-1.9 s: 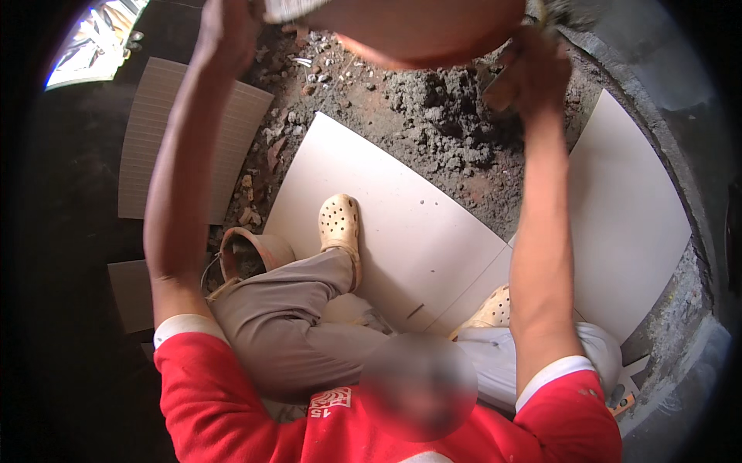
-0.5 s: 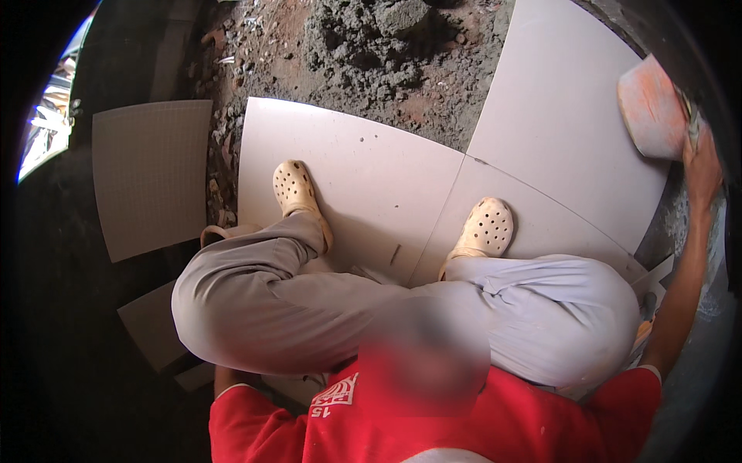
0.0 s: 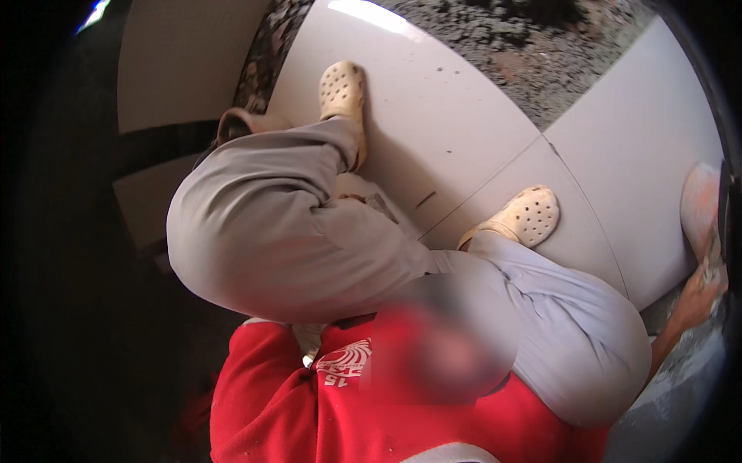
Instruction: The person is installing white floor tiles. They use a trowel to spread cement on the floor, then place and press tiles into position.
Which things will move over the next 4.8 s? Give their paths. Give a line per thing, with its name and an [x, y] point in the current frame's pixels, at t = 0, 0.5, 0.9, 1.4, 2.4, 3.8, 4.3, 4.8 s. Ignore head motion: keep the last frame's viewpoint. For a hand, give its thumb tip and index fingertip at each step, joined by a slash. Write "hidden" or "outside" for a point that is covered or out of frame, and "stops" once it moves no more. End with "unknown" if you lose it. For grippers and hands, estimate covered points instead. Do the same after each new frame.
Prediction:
orange plastic bucket: [705, 212] [711, 221] [716, 232] stops
wooden-handled trowel: [714, 260] [696, 219] [668, 176] [634, 159] [684, 90] [660, 89] [631, 103] [596, 138]
left hand: [300, 197]/[300, 198] [297, 205]/[298, 207] [295, 176]/[296, 179] [305, 82]/[302, 82] [373, 16]/[366, 2] stops

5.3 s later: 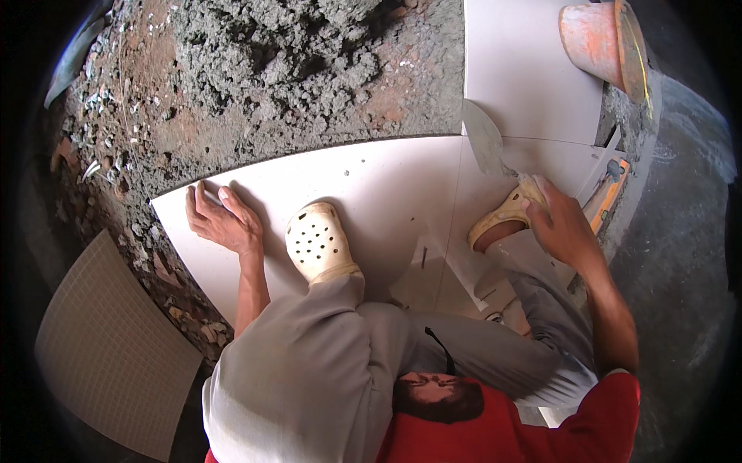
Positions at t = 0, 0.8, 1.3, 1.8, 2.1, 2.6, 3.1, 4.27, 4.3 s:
wooden-handled trowel: [499, 160] [503, 152] [483, 126] [474, 126] [451, 123] [469, 98] [473, 83] [458, 40] [461, 38]
right hand: [529, 203]/[539, 182] [537, 209]/[543, 185] [501, 171]/[502, 161] [485, 162]/[486, 155] [472, 162]/[479, 146] [483, 134]/[486, 124] [486, 122]/[488, 120] [472, 68]/[483, 72] [476, 66]/[486, 71]

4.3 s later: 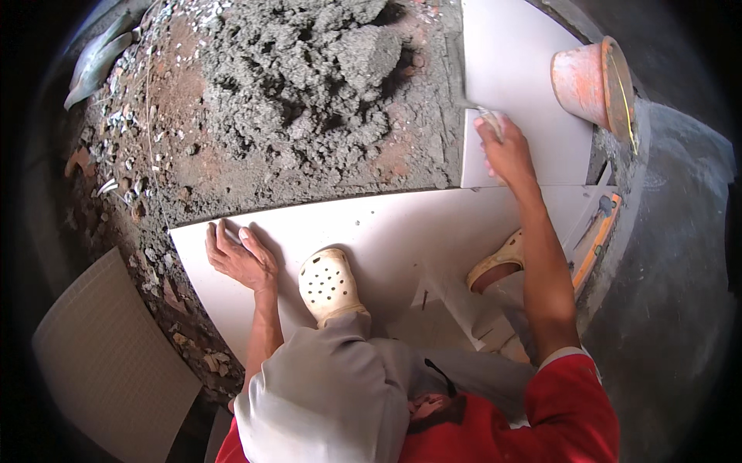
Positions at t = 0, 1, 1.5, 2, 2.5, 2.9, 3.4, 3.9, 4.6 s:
wooden-handled trowel: [461, 93] [454, 62] [463, 35] [460, 26] [441, 11] [477, 24] [477, 74] [487, 106] [478, 95]
right hand: [475, 120]/[483, 123] [468, 78]/[478, 84] [476, 54]/[481, 65] [471, 42]/[477, 54] [454, 24]/[465, 32] [493, 42]/[493, 50] [484, 105]/[482, 111] [500, 131]/[495, 133] [498, 123]/[490, 122]

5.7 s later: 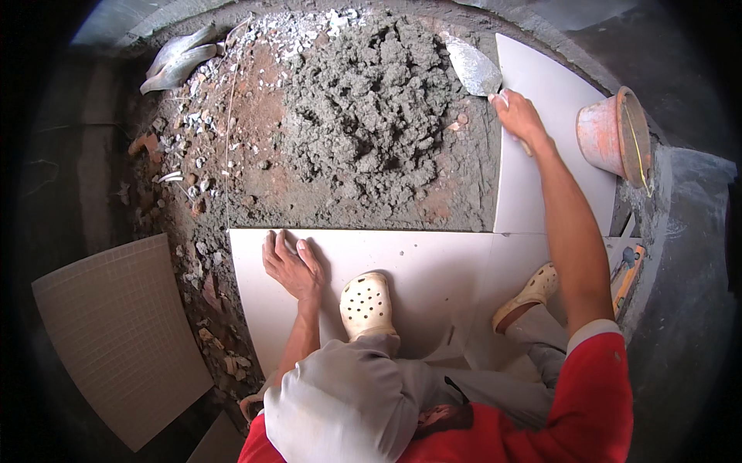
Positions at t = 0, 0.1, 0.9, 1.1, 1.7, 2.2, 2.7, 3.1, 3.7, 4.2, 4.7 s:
wooden-handled trowel: [483, 81] [484, 78] [497, 76] [474, 66] [492, 65] [459, 80] [445, 166] [445, 174] [379, 168] [392, 176] [269, 75]
right hand: [491, 97]/[504, 95] [495, 94]/[506, 97] [500, 83]/[510, 100] [494, 81]/[506, 92] [504, 78]/[518, 87] [476, 97]/[490, 99] [475, 188]/[482, 175] [478, 195]/[488, 200] [388, 166]/[402, 179] [393, 181]/[404, 192] [290, 70]/[278, 93]

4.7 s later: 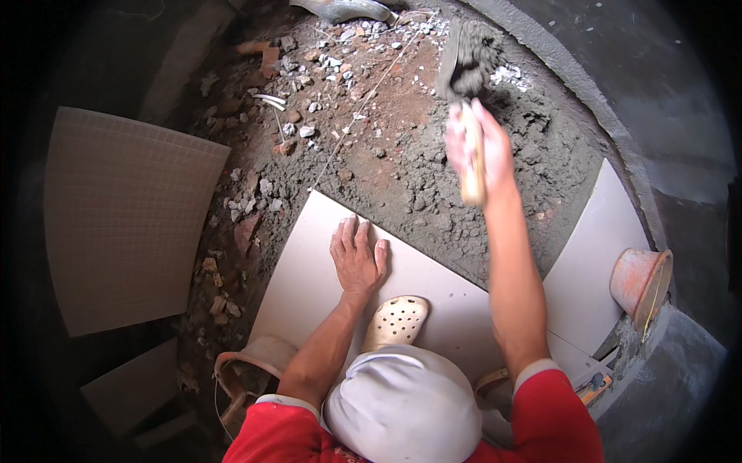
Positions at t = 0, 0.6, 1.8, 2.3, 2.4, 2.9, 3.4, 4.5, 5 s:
wooden-handled trowel: [457, 90] [568, 202] [531, 232] [389, 178] [399, 168] [412, 204] [413, 205] [495, 184] [468, 172]
right hand: [476, 101]/[455, 112] [560, 238]/[561, 244] [525, 233]/[519, 238] [416, 193]/[395, 205] [420, 190]/[402, 204] [430, 215]/[433, 233] [439, 218]/[455, 216] [501, 187]/[513, 194] [491, 195]/[478, 208]

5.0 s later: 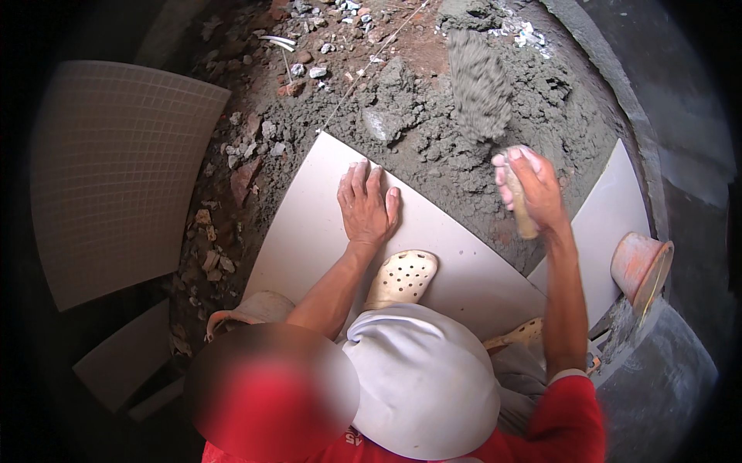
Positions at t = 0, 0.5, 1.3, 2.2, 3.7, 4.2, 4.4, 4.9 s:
wooden-handled trowel: [492, 125] [464, 89] [420, 113] [556, 175] [491, 157] [458, 180] [453, 175] [488, 198]
right hand: [515, 151]/[498, 163] [481, 98]/[463, 113] [429, 115]/[438, 141] [546, 189]/[548, 199] [514, 163]/[511, 191] [480, 200]/[489, 212] [476, 193]/[487, 194] [517, 212]/[529, 211]

